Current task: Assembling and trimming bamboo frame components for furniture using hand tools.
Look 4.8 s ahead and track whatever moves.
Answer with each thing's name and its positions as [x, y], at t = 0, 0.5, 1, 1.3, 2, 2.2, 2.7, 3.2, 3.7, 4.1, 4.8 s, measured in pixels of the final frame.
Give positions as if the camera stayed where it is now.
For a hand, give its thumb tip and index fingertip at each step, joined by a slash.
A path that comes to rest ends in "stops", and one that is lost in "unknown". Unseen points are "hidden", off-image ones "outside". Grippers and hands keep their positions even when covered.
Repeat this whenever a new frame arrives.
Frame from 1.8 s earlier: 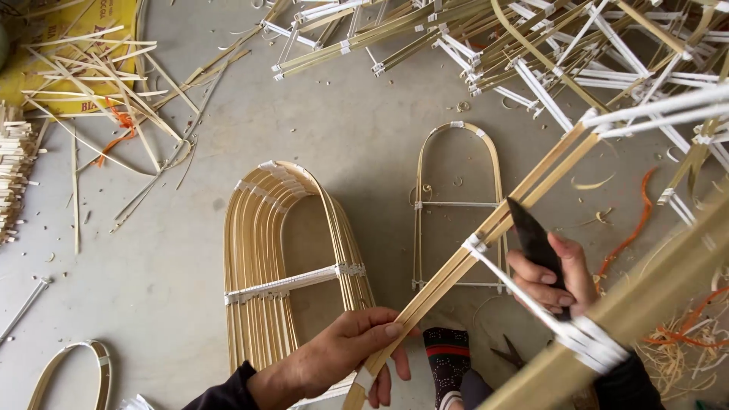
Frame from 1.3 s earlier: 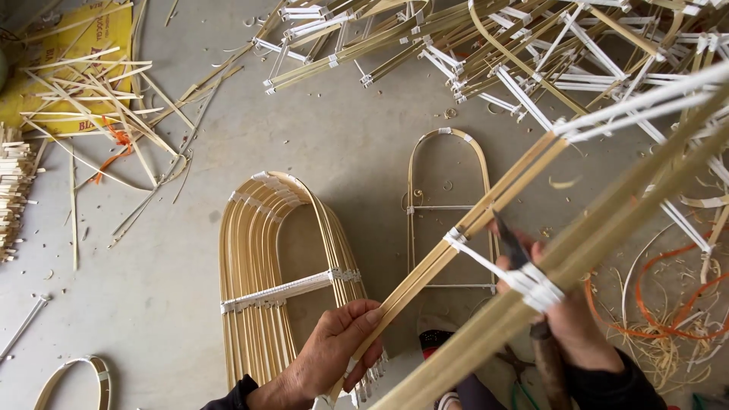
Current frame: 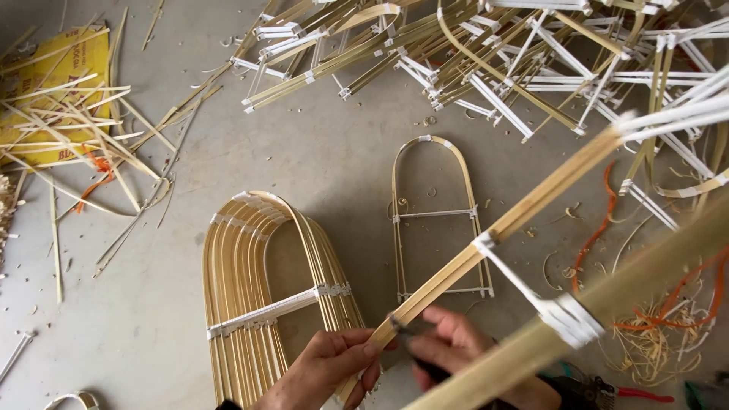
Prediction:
arched bamboo frame bundle with white crossbars: [522, 285] [461, 282] [496, 263] [490, 285] [457, 302] [449, 311] [435, 261] [401, 212] [323, 134] [379, 107] [455, 188]
dark-bladed knife with wooden handle: [439, 371] [470, 343] [421, 372] [441, 365] [441, 349] [447, 333] [451, 325] [441, 287] [501, 339] [482, 277] [548, 226]
left hand: [377, 344]/[393, 357] [348, 358]/[363, 352] [365, 325]/[378, 333] [356, 348]/[368, 349] [326, 361]/[341, 358] [321, 367]/[333, 366] [337, 366]/[348, 363] [373, 360]/[386, 362] [343, 278]/[357, 274] [357, 248]/[324, 224] [341, 247]/[371, 240]
right hand: [413, 342]/[397, 326] [450, 305]/[437, 285] [395, 345]/[382, 304] [416, 334]/[399, 307] [425, 324]/[413, 303] [443, 324]/[430, 317] [426, 322]/[438, 268] [427, 280]/[429, 239] [465, 266]/[471, 221] [466, 228]/[462, 197] [522, 196]/[525, 196]

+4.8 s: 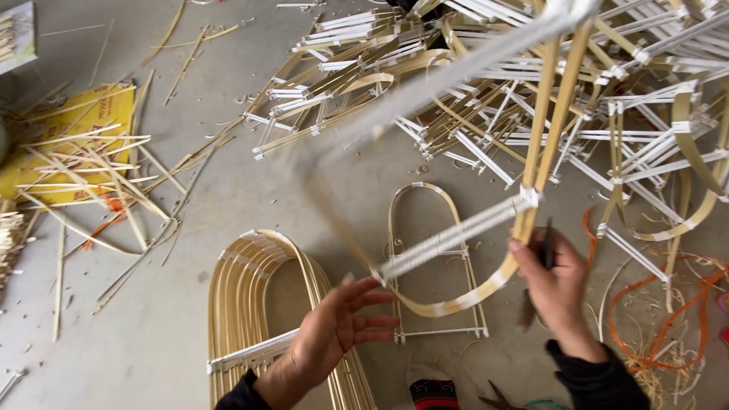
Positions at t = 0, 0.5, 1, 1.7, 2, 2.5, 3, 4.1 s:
arched bamboo frame bundle with white crossbars: [456, 236] [503, 290] [476, 246] [523, 280] [476, 239] [450, 235] [499, 279] [482, 261]
dark-bladed knife with wooden handle: [539, 273] [628, 256] [467, 362] [409, 361] [483, 353] outside [429, 407] outside
left hand: [353, 282]/[379, 279] [406, 368]/[422, 375] [381, 323]/[402, 327] [367, 306]/[419, 322] [393, 316]/[417, 332] [391, 336]/[407, 332] [387, 340]/[410, 344] [373, 341]/[396, 344]
right hand: [515, 245]/[518, 245] [594, 231]/[592, 213] [428, 356]/[429, 320] [392, 387]/[414, 358] [467, 356]/[476, 338] [438, 379]/[409, 364] [408, 383]/[400, 359] [395, 388]/[378, 344]

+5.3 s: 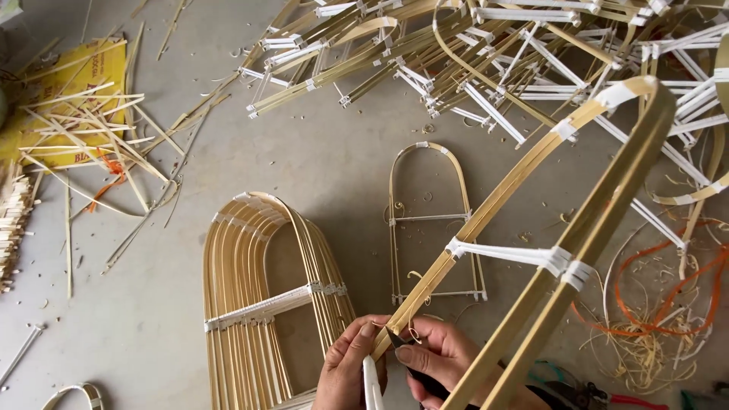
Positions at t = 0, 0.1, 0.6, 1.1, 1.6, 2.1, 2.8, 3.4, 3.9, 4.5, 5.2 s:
arched bamboo frame bundle with white crossbars: [510, 254] [500, 264] [490, 265] [515, 273] [446, 248] [469, 307] [423, 311] [347, 239] [403, 304] [401, 349] [435, 382]
dark-bladed knife with wooden handle: [431, 382] [450, 361] [444, 373] [431, 388] [438, 376] [432, 379] [445, 370] [481, 358] [513, 347] [473, 382] [440, 380]
left hand: [366, 326]/[384, 321] [360, 333]/[379, 328] [371, 313]/[389, 315] [377, 318]/[396, 321] [366, 322]/[389, 305] [351, 360]/[371, 348] [332, 372]/[350, 360] [362, 373]/[384, 370] [369, 390]/[378, 390] [382, 326]/[400, 339] [372, 356]/[388, 371]
right hand: [399, 351]/[375, 329] [413, 333]/[397, 333] [416, 328]/[404, 306] [397, 360]/[389, 324] [401, 345]/[390, 318] [405, 349]/[396, 344] [420, 375]/[410, 327] [426, 314]/[416, 282] [493, 290]/[455, 274] [449, 339]/[433, 343] [434, 373]/[420, 353]

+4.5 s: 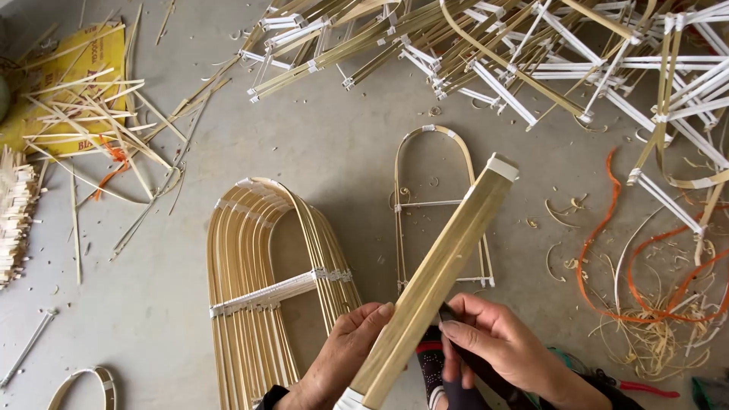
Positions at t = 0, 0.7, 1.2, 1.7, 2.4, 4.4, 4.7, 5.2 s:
arched bamboo frame bundle with white crossbars: [404, 330] [439, 362] [414, 355] [419, 363] [407, 366] [397, 355] stops
dark-bladed knife with wooden handle: [478, 362] [444, 360] [414, 359] [423, 373] [446, 364] [472, 338] [557, 364] [492, 367]
left hand: [385, 308]/[404, 321] [376, 338]/[391, 352] [371, 317]/[391, 336] [361, 342]/[372, 349] [339, 363]/[346, 373] [347, 349]/[355, 361] stops
right hand: [453, 319]/[437, 324] [438, 354]/[424, 334] [405, 357]/[395, 329] [411, 359]/[389, 340] [426, 349]/[410, 328] [444, 341]/[447, 297] [505, 294]/[485, 272] [455, 312]/[439, 290]

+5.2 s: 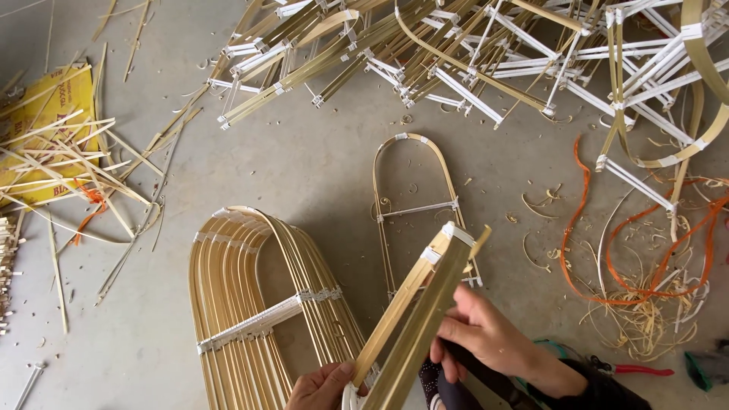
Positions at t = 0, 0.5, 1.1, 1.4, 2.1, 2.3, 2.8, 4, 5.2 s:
arched bamboo frame bundle with white crossbars: [387, 364] [395, 352] [330, 347] [326, 334] [342, 328] [344, 300] [429, 180] [490, 244] [483, 242]
dark-bladed knife with wooden handle: [478, 367] [501, 356] [467, 265] [470, 246] [482, 237] [423, 240] [450, 350] [421, 350] [407, 366]
left hand: [341, 363]/[354, 375] [346, 372]/[356, 378] [383, 376]/[384, 390] [377, 368]/[388, 386] [368, 390]/[384, 375] [348, 357]/[377, 335] [365, 294]/[380, 291] [370, 321]/[390, 323] [362, 331]/[381, 330]
right hand: [438, 316]/[421, 294] [439, 296]/[439, 265] [443, 271]/[437, 252] [449, 243]/[456, 180] [397, 244]/[388, 221] [409, 254]/[401, 246] [385, 289]/[367, 268] [402, 330]/[387, 312] [380, 346]/[369, 309]

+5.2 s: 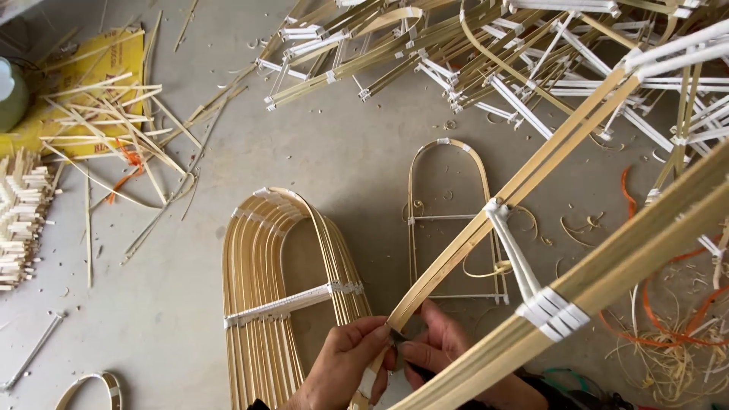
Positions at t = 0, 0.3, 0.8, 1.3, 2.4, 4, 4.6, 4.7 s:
arched bamboo frame bundle with white crossbars: [518, 260] [533, 318] [476, 315] [517, 308] [518, 282] [448, 355] [451, 339] [448, 350]
dark-bladed knife with wooden handle: [424, 371] [430, 384] [460, 351] [460, 371] [435, 391] [449, 369] [435, 383] [440, 385]
left hand: [382, 328]/[399, 331] [383, 346]/[394, 344] [347, 389]/[353, 387] [366, 339]/[374, 343] [385, 343]/[396, 347] [336, 392]/[337, 387] [375, 352]/[387, 359] [373, 358]/[384, 367]
right hand: [401, 347]/[391, 307] [407, 354]/[396, 328] [461, 335]/[454, 311] [438, 334]/[434, 311] [406, 362]/[399, 318] [444, 345]/[430, 334] [418, 358]/[420, 309] [420, 356]/[415, 320]

